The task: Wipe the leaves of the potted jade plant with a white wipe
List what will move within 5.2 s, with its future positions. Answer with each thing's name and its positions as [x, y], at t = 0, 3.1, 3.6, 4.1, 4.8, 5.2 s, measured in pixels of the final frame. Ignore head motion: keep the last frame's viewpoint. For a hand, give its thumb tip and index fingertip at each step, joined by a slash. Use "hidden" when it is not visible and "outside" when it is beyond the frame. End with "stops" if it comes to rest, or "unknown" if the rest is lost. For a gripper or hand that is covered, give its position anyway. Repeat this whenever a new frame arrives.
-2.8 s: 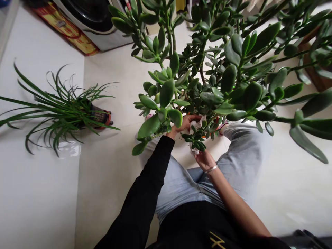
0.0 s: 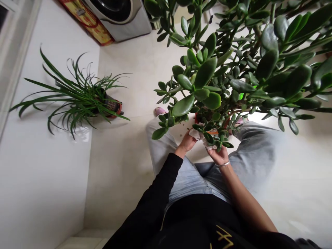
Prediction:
white wipe: [196, 134] [225, 157] [224, 157] [200, 145] [189, 135] [196, 129]
white wipe: [210, 145] hidden hidden [216, 129] [222, 129] [223, 128]
left hand: [199, 129]/[197, 126] [225, 155]/[230, 151] [221, 155]/[226, 149] [204, 141]/[199, 140] [187, 133]/[184, 133] [199, 129]/[194, 120]

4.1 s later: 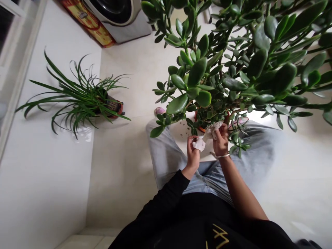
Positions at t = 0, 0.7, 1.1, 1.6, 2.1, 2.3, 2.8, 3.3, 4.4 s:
white wipe: [199, 144] [188, 134] [194, 127] [199, 129] [201, 131] [201, 131] [200, 131] [197, 132] [201, 132]
white wipe: [214, 128] [220, 128] [221, 127] [223, 126] [221, 126] [221, 127] [220, 126] [224, 127] [220, 127]
left hand: [202, 140]/[197, 139] [186, 132]/[183, 132] [197, 128]/[192, 119] [203, 131]/[198, 122] [208, 131]/[198, 123] [206, 131]/[199, 123] [205, 132]/[201, 125] [197, 130]/[198, 126] [206, 131]/[204, 127]

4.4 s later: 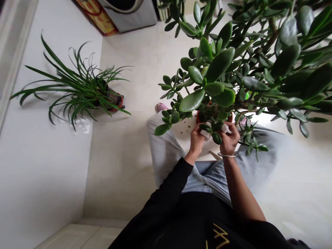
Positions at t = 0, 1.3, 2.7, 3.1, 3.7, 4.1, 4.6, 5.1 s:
white wipe: [205, 131] [210, 120] [211, 122] [211, 121] [203, 120] [203, 138] [206, 140] [210, 141]
left hand: [209, 131]/[208, 126] [214, 125]/[215, 116] [214, 130]/[214, 116] [218, 124]/[211, 118] [206, 124]/[205, 114] [205, 135]/[202, 131] [210, 138]/[206, 131] [215, 139]/[210, 135]

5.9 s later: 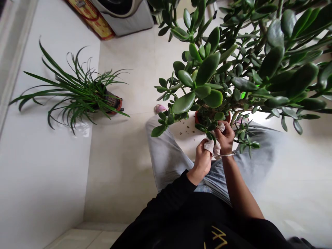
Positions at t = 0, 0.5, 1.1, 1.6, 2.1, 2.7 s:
white wipe: [212, 147] [200, 149] [205, 142] [208, 142] [195, 145] [200, 130]
left hand: [215, 139]/[212, 143] [200, 143]/[199, 144] [209, 137]/[204, 135] [213, 138]/[206, 137] [201, 140]/[195, 140] [203, 132]/[203, 128]

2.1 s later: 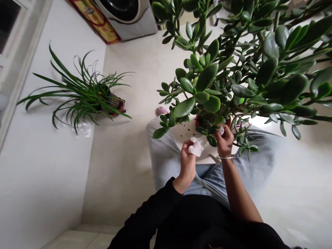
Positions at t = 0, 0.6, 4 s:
white wipe: [196, 147] [200, 133] hidden
left hand: [201, 143]/[196, 143] [203, 135]/[204, 131] unknown

